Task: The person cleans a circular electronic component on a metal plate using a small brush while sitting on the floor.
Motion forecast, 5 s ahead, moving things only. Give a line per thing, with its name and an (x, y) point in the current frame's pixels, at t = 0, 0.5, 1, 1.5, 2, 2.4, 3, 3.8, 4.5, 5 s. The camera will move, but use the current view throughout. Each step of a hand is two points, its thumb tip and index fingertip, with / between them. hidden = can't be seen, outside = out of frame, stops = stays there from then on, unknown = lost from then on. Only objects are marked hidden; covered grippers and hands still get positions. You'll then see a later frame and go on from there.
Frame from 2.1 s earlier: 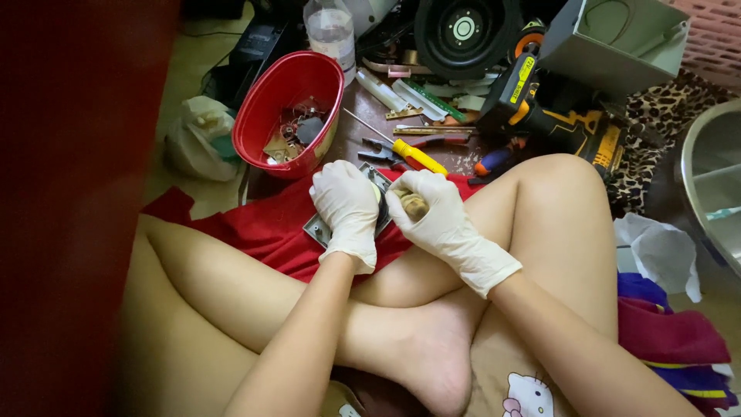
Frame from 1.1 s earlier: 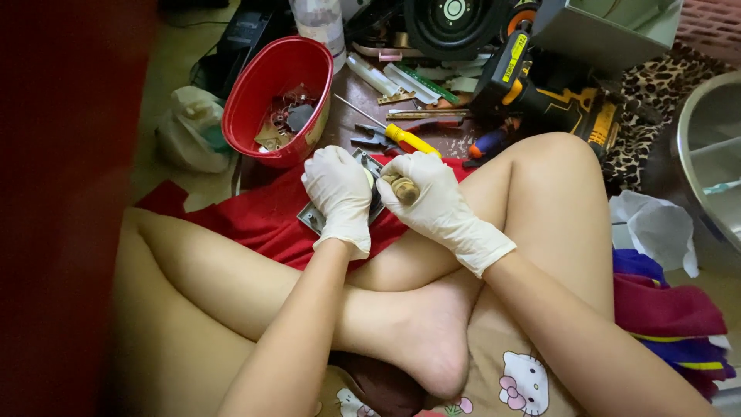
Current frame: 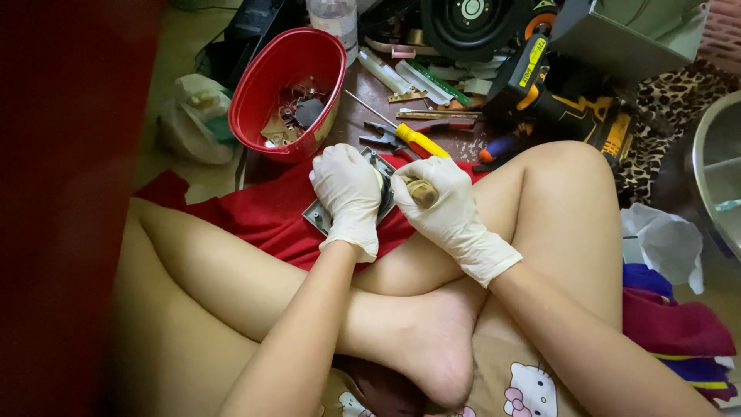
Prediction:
gray plate with round speaker: (352, 196) (350, 197) (348, 201) (357, 196) (358, 199) (359, 201) (358, 197) (352, 183) (350, 189) (330, 212)
wooden-handled screwdriver: (419, 190) (416, 189) (412, 194) (451, 149) (462, 141) (460, 143) (461, 141) (460, 143) (460, 145) (470, 143)
left hand: (348, 147)/(353, 160) (348, 148)/(352, 160) (353, 141)/(352, 154) (355, 139)/(350, 150) (317, 178)/(270, 199) (333, 180)/(288, 211) (333, 194)/(298, 211) (365, 152)/(293, 180) (373, 178)/(319, 179) (339, 192)/(325, 187)
right hand: (392, 176)/(394, 178) (390, 176)/(392, 180) (386, 183)/(387, 185) (453, 131)/(451, 136) (476, 117)/(480, 123) (471, 119)/(476, 124) (473, 118)/(475, 124) (471, 117)/(473, 122) (473, 119)/(475, 124) (484, 113)/(480, 118)

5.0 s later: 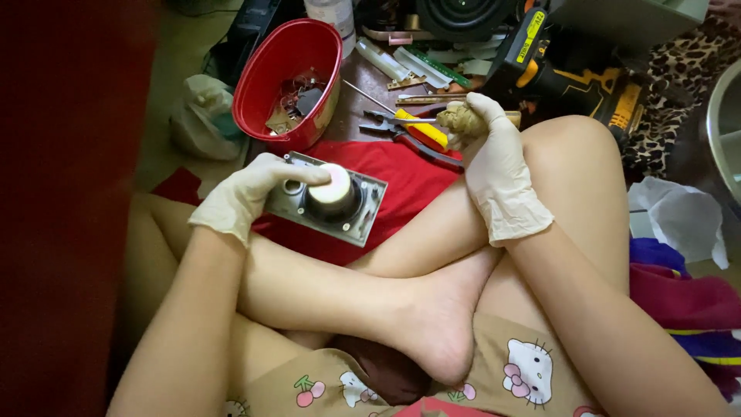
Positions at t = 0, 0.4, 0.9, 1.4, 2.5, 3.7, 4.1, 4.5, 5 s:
gray plate with round speaker: (324, 198) (341, 179) (351, 185) (361, 187) stops
wooden-handled screwdriver: (459, 120) (456, 116) (454, 121) (457, 121) (440, 131) (440, 153) (438, 151) (430, 152) (424, 142)
left hand: (328, 176)/(318, 173) (364, 160)/(335, 159) (363, 196)/(354, 158) (367, 185)/(360, 136) (371, 136)/(366, 118) (355, 133)/(350, 121) (347, 133)/(346, 122) (342, 134)/(341, 124) (336, 135)/(337, 128)
right hand: (469, 88)/(468, 95) (467, 91)/(466, 97) (466, 90)/(466, 96) (469, 94)/(463, 100) (447, 96)/(442, 110) (423, 144)/(424, 154) (420, 137)/(423, 146) (414, 141)/(414, 147) (399, 133)/(408, 133)

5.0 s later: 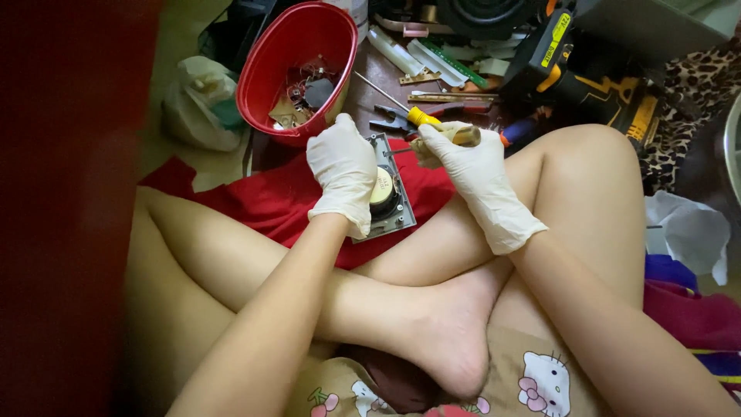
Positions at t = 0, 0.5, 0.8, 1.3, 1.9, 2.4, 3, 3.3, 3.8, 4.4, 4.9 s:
wooden-handled screwdriver: (442, 141) (445, 135) (400, 140) (389, 158) (388, 160) (390, 162) (393, 164) (397, 165) (395, 164) (392, 165) (462, 109)
left hand: (348, 129)/(350, 121) (340, 132)/(346, 123) (339, 128)/(343, 120) (338, 122)/(337, 132) (339, 125)/(338, 136) (338, 125)/(339, 135) (339, 122)/(341, 135) (339, 122)/(340, 135) (336, 124)/(337, 136) (336, 121)/(337, 133) (333, 133)/(316, 143)
right hand: (419, 131)/(425, 132) (419, 124)/(427, 116) (378, 154)/(374, 127) (373, 170)/(366, 145) (372, 176)/(366, 154) (372, 177)/(366, 155) (374, 177)/(370, 153) (380, 178)/(380, 153) (376, 176)/(374, 153) (376, 181)/(375, 157) (440, 98)/(446, 93)

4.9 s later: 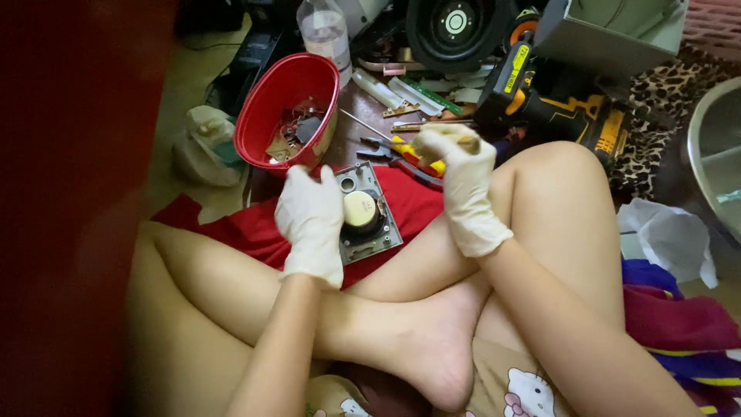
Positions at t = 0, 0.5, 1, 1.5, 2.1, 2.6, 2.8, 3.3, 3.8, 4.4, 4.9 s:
gray plate with round speaker: (360, 214) (362, 214) (361, 209) (363, 209) (353, 194) (371, 203) (371, 209) stops
left hand: (327, 169)/(312, 178) (359, 186)/(311, 217) (375, 193)/(317, 219) (385, 193)/(333, 217) (362, 193)/(331, 190) (373, 207)/(355, 189) (374, 212)/(360, 194) (368, 207)/(356, 187) (379, 171)/(356, 166) (360, 166)/(356, 181) (365, 175)/(351, 172)
right hand: (418, 134)/(424, 128) (457, 117)/(451, 124) (455, 115)/(450, 120) (452, 113)/(447, 119) (455, 113)/(447, 119) (453, 117)/(442, 124) (453, 116)/(441, 124) (451, 119)/(442, 125) (451, 118)/(442, 124) (445, 125)/(440, 129) (456, 109)/(441, 116)

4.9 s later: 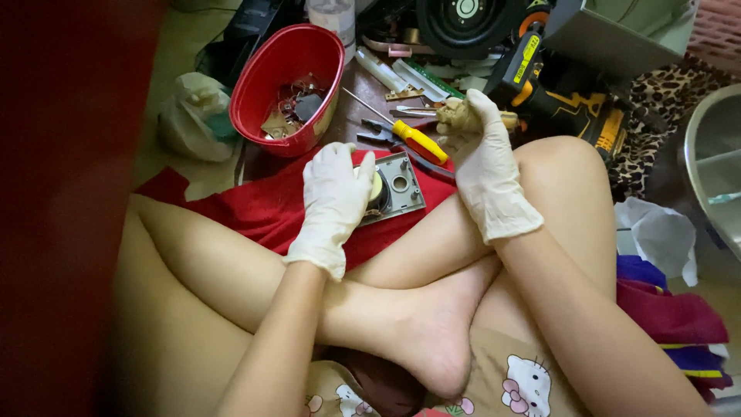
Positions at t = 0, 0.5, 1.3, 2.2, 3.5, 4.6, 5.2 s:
wooden-handled screwdriver: (459, 116) (446, 140) (452, 159) (419, 193) (415, 196) (411, 200) (409, 201)
left hand: (372, 155)/(356, 151) (384, 184)/(340, 167) stops
right hand: (475, 91)/(457, 97) (457, 117)/(441, 118) (417, 152)/(424, 146) (399, 191)/(396, 179) (396, 188)/(397, 177) (393, 193)/(393, 185) (391, 195)/(393, 187)

